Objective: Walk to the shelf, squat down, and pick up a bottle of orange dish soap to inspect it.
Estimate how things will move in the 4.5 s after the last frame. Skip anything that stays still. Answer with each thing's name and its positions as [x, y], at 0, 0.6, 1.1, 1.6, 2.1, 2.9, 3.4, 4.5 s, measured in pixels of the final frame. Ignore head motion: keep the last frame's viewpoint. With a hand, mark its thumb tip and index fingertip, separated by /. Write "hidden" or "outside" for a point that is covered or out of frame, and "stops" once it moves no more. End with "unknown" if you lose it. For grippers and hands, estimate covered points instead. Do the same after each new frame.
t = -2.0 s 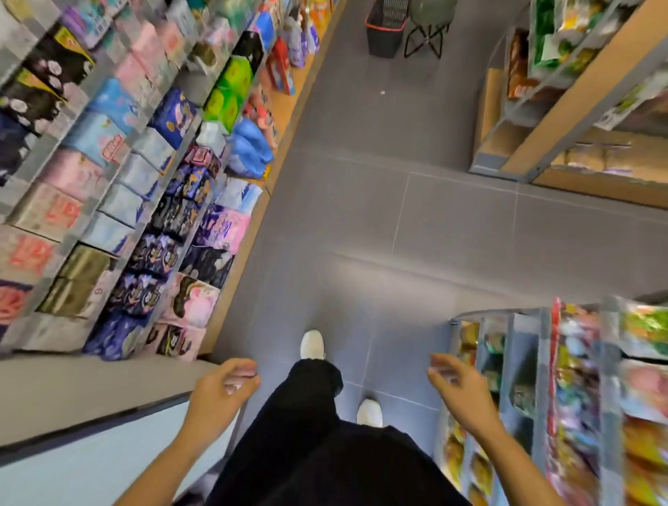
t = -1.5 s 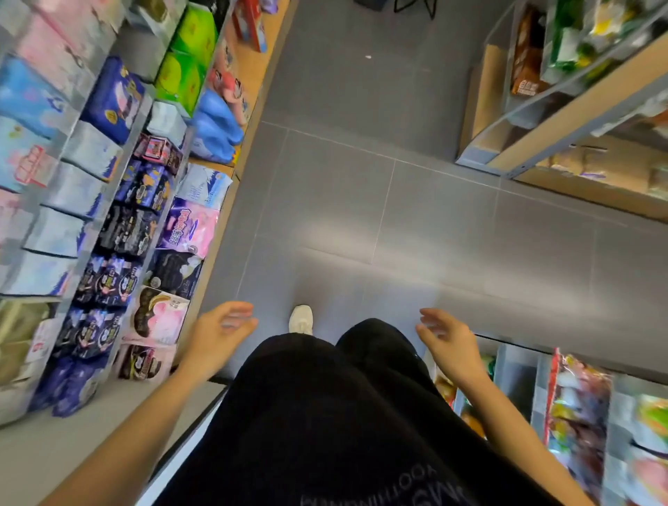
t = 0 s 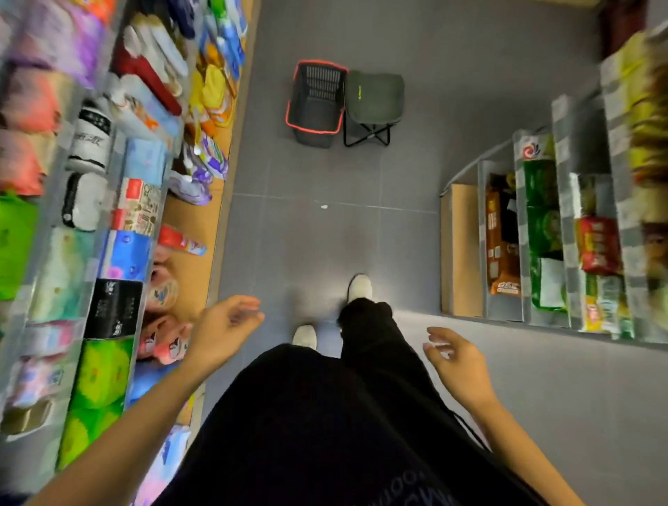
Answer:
orange dish soap pump bottle: hidden [220, 71] [220, 71] [220, 71] [220, 71] [220, 71] [224, 56] [254, 52]
left hand: [260, 317]/[260, 308] [311, 120]/[304, 128] outside outside outside [251, 69]/[249, 73] [245, 58]/[220, 60] [271, 34]/[259, 42]
right hand: [425, 346]/[428, 333] [451, 109]/[449, 107] outside outside outside [222, 63]/[203, 57] [219, 26]/[211, 28] [275, 42]/[261, 34]

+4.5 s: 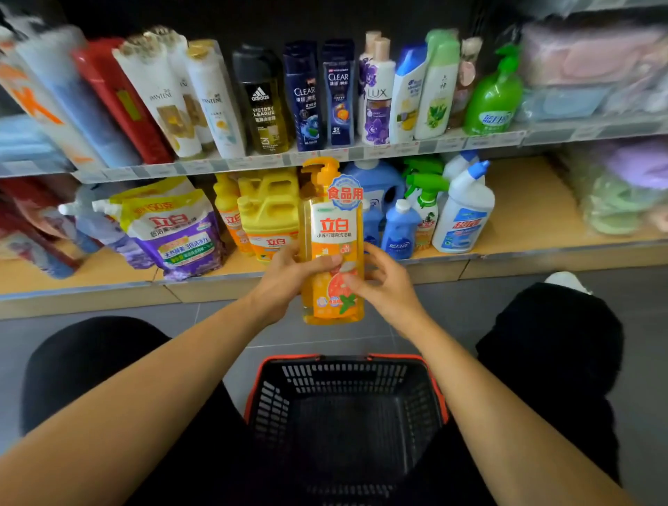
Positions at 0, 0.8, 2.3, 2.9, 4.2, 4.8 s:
orange dish soap pump bottle: [333, 250] [345, 263] [354, 336] [342, 323] [348, 289] [359, 303]
left hand: [342, 260]/[334, 245] [296, 224]/[291, 218] [293, 279]/[287, 258] [282, 261]/[270, 239] [342, 286]/[336, 268] [346, 312]/[356, 291]
right hand: [340, 276]/[350, 244] [367, 305]/[383, 248] [383, 341]/[360, 316] [370, 331]/[357, 299] [353, 320]/[357, 268] [352, 319]/[356, 274]

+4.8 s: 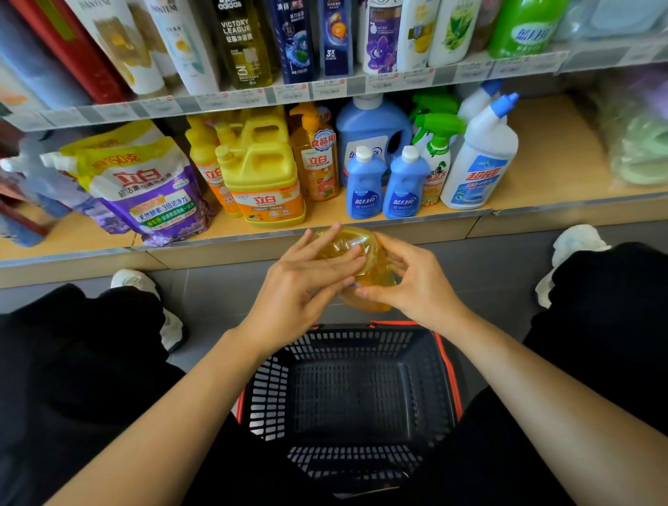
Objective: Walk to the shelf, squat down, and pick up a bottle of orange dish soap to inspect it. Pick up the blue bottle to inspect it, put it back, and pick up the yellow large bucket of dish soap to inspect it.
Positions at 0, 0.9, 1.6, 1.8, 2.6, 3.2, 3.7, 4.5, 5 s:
orange dish soap pump bottle: [363, 269] [385, 242] [364, 243] [332, 269] [310, 273] [308, 264] stops
small blue bottle with white cap: [364, 185] [364, 185] [364, 185] [364, 185] [347, 183] [346, 197] [349, 228] [346, 237] [347, 236]
left hand: [348, 281]/[361, 256] [357, 323]/[350, 300] [314, 207]/[321, 230] [341, 233]/[341, 250] [296, 253]/[290, 257] [350, 233]/[327, 204] [353, 262]/[335, 230] [351, 260]/[339, 237] [354, 261]/[347, 245]
right hand: [355, 289]/[359, 235] [408, 232]/[439, 187] [405, 253]/[404, 256] [400, 224]/[398, 208] [359, 166]/[360, 159] [373, 160]/[368, 147] [359, 191]/[374, 201] [366, 190]/[380, 205] [373, 182]/[368, 171]

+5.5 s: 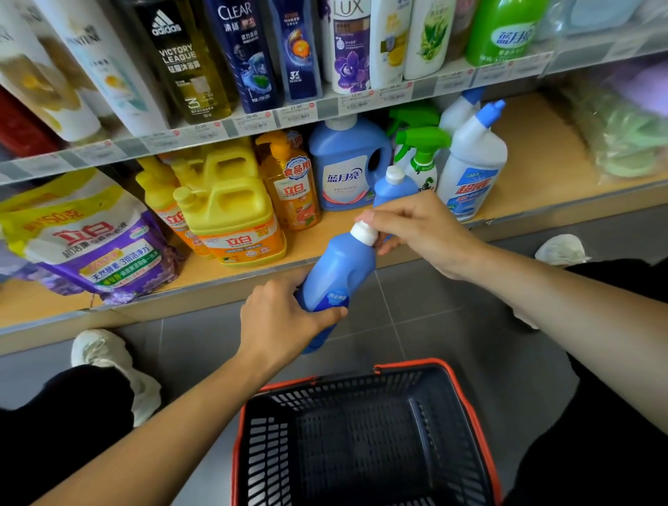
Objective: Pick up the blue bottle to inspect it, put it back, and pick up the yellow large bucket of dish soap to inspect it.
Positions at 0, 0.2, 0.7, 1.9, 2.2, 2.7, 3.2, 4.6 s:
small blue bottle with white cap: [334, 284] [333, 284] [302, 248] [320, 268] [317, 257] [299, 241] [332, 247] [346, 334]
large yellow dish soap jug: [234, 221] [234, 221] [234, 221] [234, 221] [234, 221] [234, 221] [234, 221] [269, 208]
left hand: [346, 307]/[324, 281] [348, 311]/[325, 283] [312, 258]/[314, 248] [334, 285]/[316, 242] [330, 279]/[313, 240] [306, 244]/[301, 230] [302, 258]/[301, 269] [241, 180]/[245, 178]
right hand: [366, 216]/[357, 222] [372, 210]/[360, 220] [335, 322]/[328, 284] [355, 254]/[348, 230] [359, 241]/[365, 223] [344, 319]/[332, 286] [369, 256]/[375, 222] [273, 245]/[281, 153]

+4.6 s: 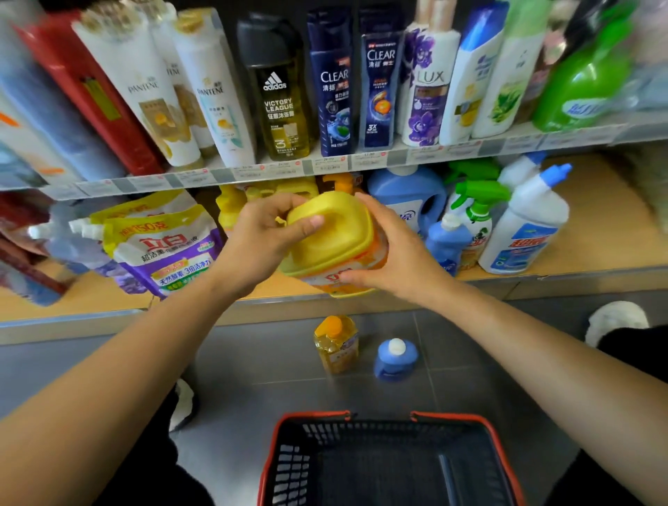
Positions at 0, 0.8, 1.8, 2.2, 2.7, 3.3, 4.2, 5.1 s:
large yellow dish soap jug: [336, 243] [399, 297] [385, 315] [401, 319] [400, 338] [407, 309] [362, 296] [390, 324]
left hand: [320, 217]/[321, 215] [332, 262]/[338, 239] [369, 276]/[370, 251] [383, 286]/[378, 255] [374, 292]/[391, 269] [364, 327]/[357, 277] [361, 315]/[348, 252] [369, 315]/[382, 277]
right hand: [337, 277]/[354, 195] [414, 294]/[414, 234] [399, 288]/[399, 269] [403, 294]/[408, 274] [428, 291]/[417, 272] [435, 274]/[431, 253] [411, 287]/[419, 230] [385, 338]/[385, 282]

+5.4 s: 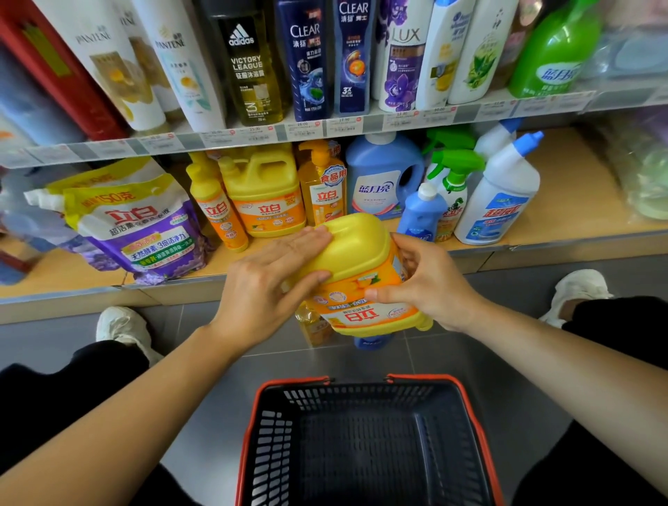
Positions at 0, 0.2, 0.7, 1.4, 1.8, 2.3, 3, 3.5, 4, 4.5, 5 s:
large yellow dish soap jug: [360, 276] [358, 271] [355, 256] [234, 272] [203, 350] [225, 347] [237, 336] [236, 336] [239, 340] [233, 342] [233, 342]
large yellow dish soap jug: [264, 191] [264, 191] [264, 191] [264, 191] [264, 191] [264, 191] [261, 191] [256, 200] [273, 235] [283, 238] [283, 229]
left hand: [325, 273]/[323, 233] [315, 262]/[309, 228] [335, 312]/[339, 303] [202, 294]/[198, 280] [224, 320]/[205, 320] [247, 321]/[239, 314] [239, 318]/[238, 314] [240, 319]/[239, 316] [248, 316]/[239, 309] [268, 271]/[260, 247] [253, 239]/[252, 220]
right hand: [364, 291]/[366, 240] [369, 280]/[371, 235] [372, 258]/[377, 225] [299, 272]/[299, 252] [272, 247]/[272, 224] [267, 223]/[259, 185] [258, 215]/[258, 180] [253, 205]/[254, 181] [282, 236]/[285, 243] [296, 236]/[297, 245] [297, 223]/[307, 213]

